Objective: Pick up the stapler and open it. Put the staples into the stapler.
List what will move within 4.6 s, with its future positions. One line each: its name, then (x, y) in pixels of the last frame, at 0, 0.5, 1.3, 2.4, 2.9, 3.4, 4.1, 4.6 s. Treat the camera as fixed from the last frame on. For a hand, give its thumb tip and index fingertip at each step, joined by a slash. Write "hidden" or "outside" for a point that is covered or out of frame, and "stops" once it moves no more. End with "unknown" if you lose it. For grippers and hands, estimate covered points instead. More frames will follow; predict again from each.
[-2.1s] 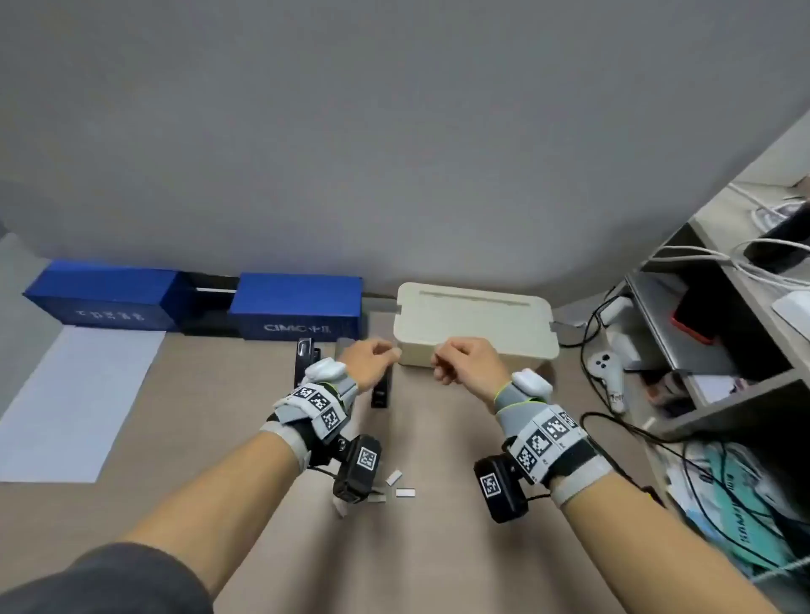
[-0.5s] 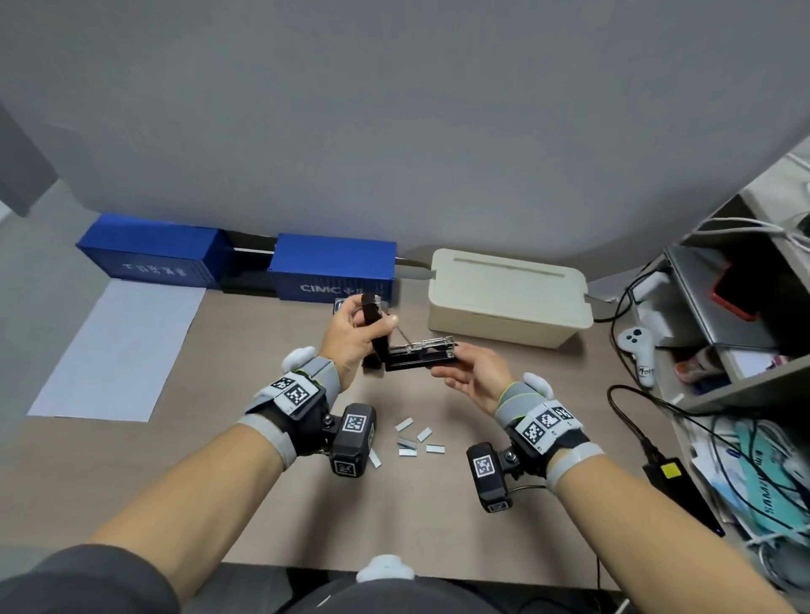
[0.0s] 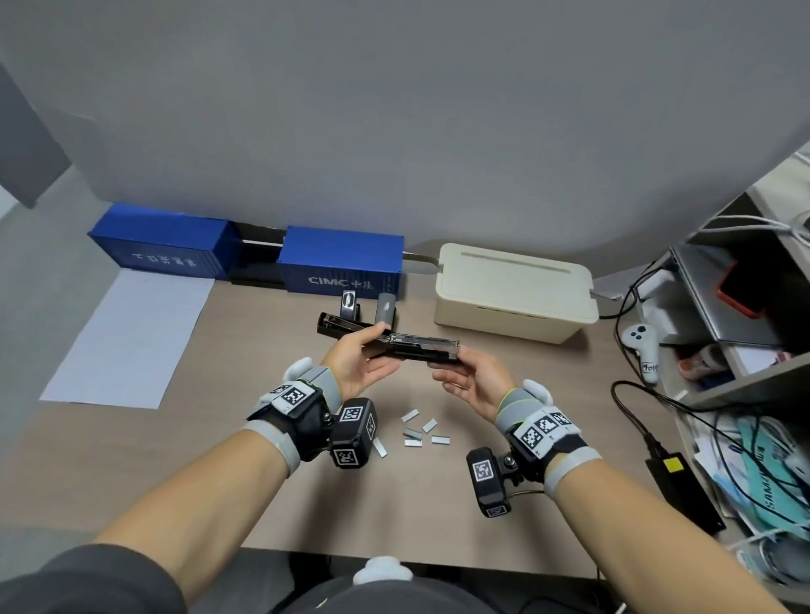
small black stapler: (390, 342) (357, 378) (373, 354) (371, 335) (321, 354) (297, 384) (358, 358) (369, 351)
staple strip: (440, 439) (441, 439) (457, 362) (410, 336) hidden hidden hidden hidden
staple strip: (410, 415) (410, 415) (410, 415) (410, 415) (410, 415) (403, 412) (430, 344) (427, 348)
left hand: (386, 328)/(393, 330) (357, 365)/(360, 367) (376, 348)/(375, 342) (376, 325)/(381, 327) (314, 347)/(317, 349) (290, 377)/(293, 379) (355, 351)/(357, 353) (365, 344)/(366, 344)
right hand: (460, 352)/(441, 351) (437, 452)/(444, 433) (464, 369)/(457, 362) (411, 338)/(409, 329) (407, 367)/(406, 358) (412, 419)/(404, 413) (429, 352)/(427, 342) (428, 352)/(425, 343)

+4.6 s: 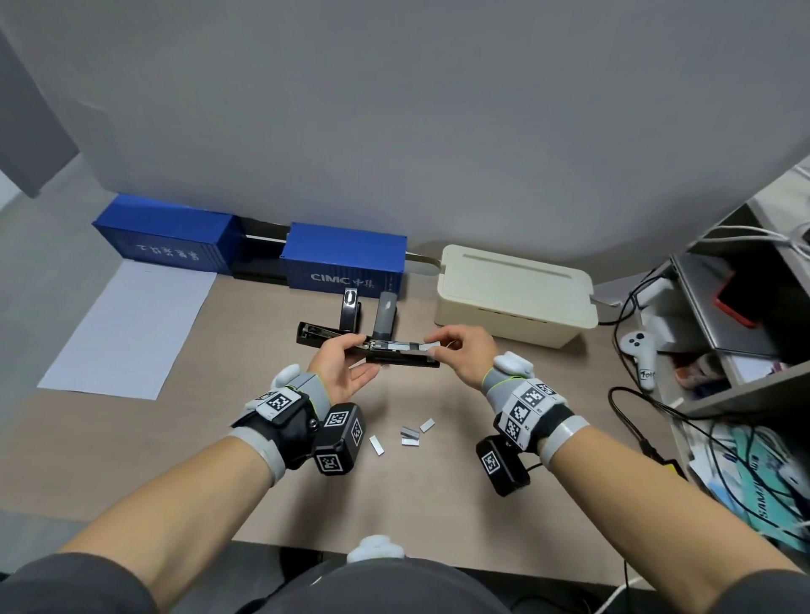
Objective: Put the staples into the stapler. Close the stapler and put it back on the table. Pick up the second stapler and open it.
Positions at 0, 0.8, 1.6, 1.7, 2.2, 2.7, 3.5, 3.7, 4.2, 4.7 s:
small black stapler: (370, 347) (401, 348) (410, 345) (410, 340) (422, 344) (417, 332) (416, 320) stops
gray stapler: (385, 315) (385, 315) (385, 315) (385, 315) (385, 315) (387, 315) (396, 339) (393, 334) (376, 334) (355, 366)
left hand: (366, 340)/(367, 340) (394, 335)/(394, 323) (419, 341)/(422, 340) (418, 336)/(415, 338) (389, 316)/(379, 302) (396, 329)/(380, 312) (389, 345)/(400, 325) (410, 339)/(395, 323) (332, 312)/(336, 317) (339, 353)/(341, 358)
right hand: (429, 350)/(425, 341) (436, 361)/(433, 349) (421, 306)/(428, 299) (420, 303)/(433, 301) (414, 337)/(420, 341) (411, 321)/(423, 328) (418, 326)/(410, 345) (418, 323)/(408, 338) (449, 332)/(433, 334) (435, 354)/(415, 368)

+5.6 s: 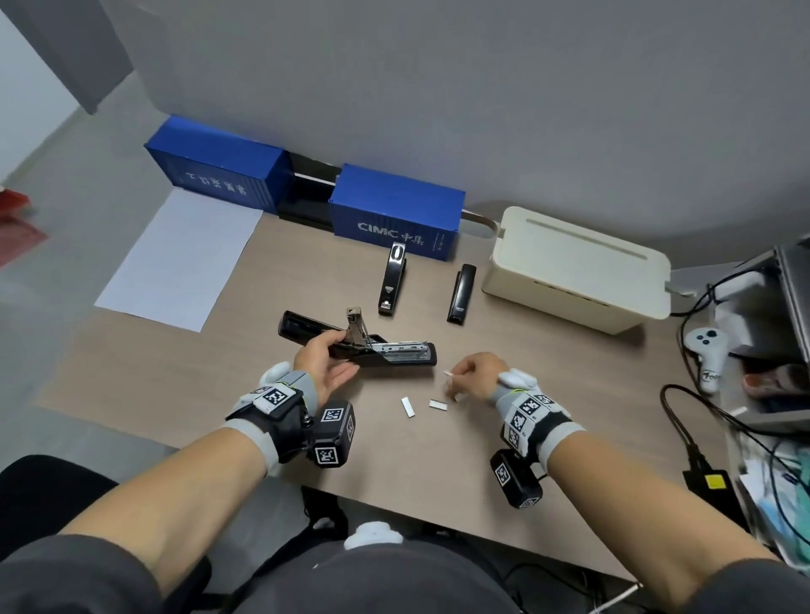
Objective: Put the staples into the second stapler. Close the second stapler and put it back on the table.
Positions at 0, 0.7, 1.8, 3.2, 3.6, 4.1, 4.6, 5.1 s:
gray stapler: (359, 346) (396, 330) (334, 344) (392, 329) (396, 331) (406, 323) (428, 317) (443, 298)
staple strip: (449, 373) (440, 333) hidden hidden hidden hidden hidden hidden
staple strip: (408, 406) (408, 406) (408, 406) (452, 330) (448, 336) hidden hidden hidden
left hand: (346, 334)/(344, 336) (383, 315)/(382, 317) (325, 332)/(321, 336) (378, 308)/(377, 310) (381, 308)/(379, 312) (386, 292)/(393, 304) (419, 293)/(420, 299) (445, 298)/(440, 291)
right hand: (447, 380)/(454, 384) (449, 332)/(445, 324) (413, 370)/(420, 377) (455, 334)/(453, 324) (456, 339)/(453, 328) (466, 337)/(469, 323) (459, 324)/(455, 307) (442, 272)/(459, 268)

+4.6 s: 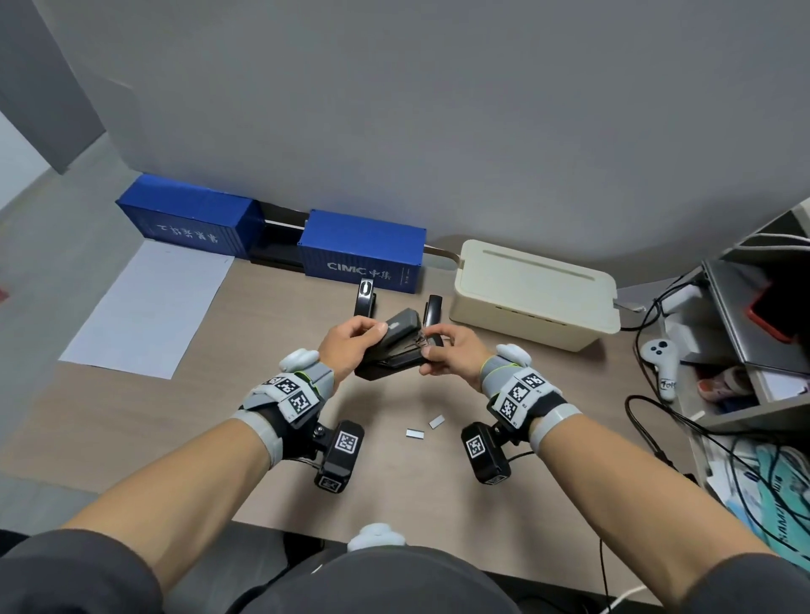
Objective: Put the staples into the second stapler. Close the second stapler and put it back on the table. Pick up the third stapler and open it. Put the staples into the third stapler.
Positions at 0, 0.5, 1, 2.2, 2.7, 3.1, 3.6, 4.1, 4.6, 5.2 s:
gray stapler: (391, 346) (405, 326) (394, 303) (402, 310) stops
large black stapler: (364, 299) (364, 299) (364, 299) (363, 299) (367, 343) (383, 352) (384, 360) (405, 348) (415, 349) (395, 352)
left hand: (384, 325)/(386, 331) (409, 328)/(404, 322) (408, 320)/(396, 309) (365, 323)/(356, 317) (363, 359)/(366, 345) (395, 351)/(386, 339) (399, 348)/(393, 339) (371, 340)/(384, 358) (380, 363)/(386, 367) (399, 363)/(391, 346)
right hand: (424, 352)/(419, 336) (404, 304)/(421, 300) (420, 300)/(419, 304) (447, 355)/(442, 360) (407, 327)/(401, 335) (416, 339)/(402, 341) (417, 350)/(412, 348) (443, 347)/(436, 345) (450, 351)/(446, 346) (433, 351)/(429, 350)

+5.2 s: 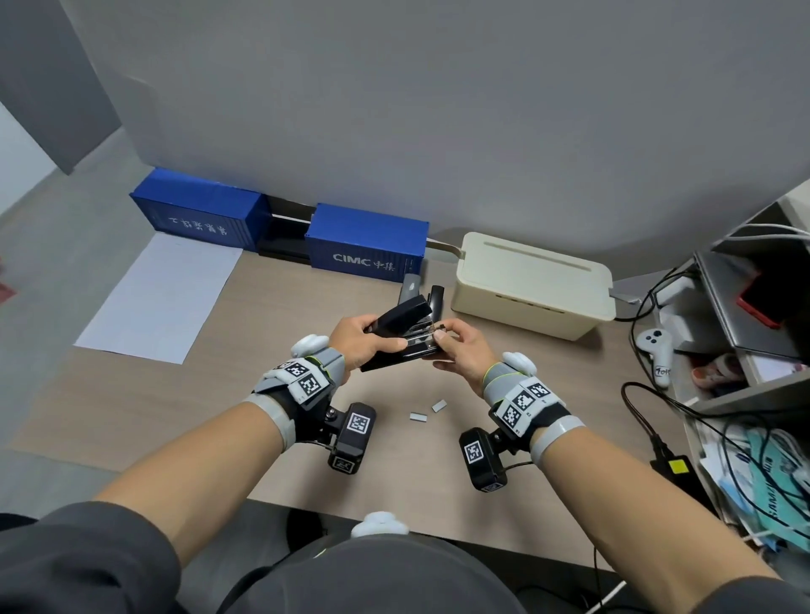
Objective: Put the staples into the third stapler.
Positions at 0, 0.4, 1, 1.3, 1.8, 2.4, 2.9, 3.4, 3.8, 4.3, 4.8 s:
large black stapler: (400, 334) (367, 366) (330, 394) (337, 382) (376, 351) (388, 347) (385, 352) (355, 372) (349, 375) (375, 359) (383, 360)
staple strip: (418, 417) (418, 417) (427, 386) (431, 369) (440, 340) (434, 350) (423, 353) hidden hidden hidden hidden
staple strip: (439, 405) (439, 405) (439, 405) (439, 405) (439, 405) (439, 405) (439, 405) (441, 406) (435, 391) (437, 360) (437, 362)
left hand: (404, 344)/(397, 330) (366, 380)/(360, 366) (332, 406)/(326, 388) (338, 397)/(332, 378) (373, 367)/(370, 352) (387, 362)/(386, 342) (382, 368)/(382, 347) (356, 387)/(350, 369) (348, 392)/(343, 376) (372, 376)/(371, 356) (380, 376)/(379, 354)
right hand: (436, 334)/(432, 333) (433, 368)/(432, 361) (412, 419)/(409, 414) (414, 387)/(415, 388) (436, 348)/(433, 338) (433, 351)/(429, 345) (420, 360)/(418, 346) (445, 414)/(435, 400) (437, 395)/(436, 390) (435, 361)/(432, 353) (437, 365)/(433, 357)

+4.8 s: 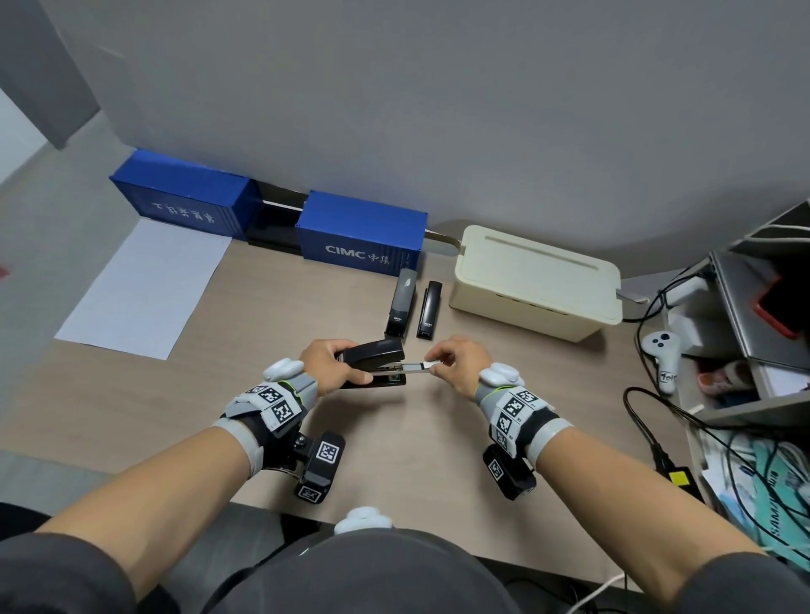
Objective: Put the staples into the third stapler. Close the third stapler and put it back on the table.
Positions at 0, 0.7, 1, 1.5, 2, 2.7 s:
large black stapler: (373, 363) (371, 358) (378, 348) (378, 317) (358, 297) (367, 292)
left hand: (369, 380)/(369, 357) (371, 376)/(367, 355) (379, 365)/(372, 344) (383, 330)/(376, 309) (360, 292)/(359, 293) (381, 302)/(363, 288)
right hand: (430, 368)/(426, 360) (434, 359)/(434, 347) (437, 345)/(432, 338) (423, 334)/(405, 315) (421, 306)/(406, 296) (431, 321)/(438, 317)

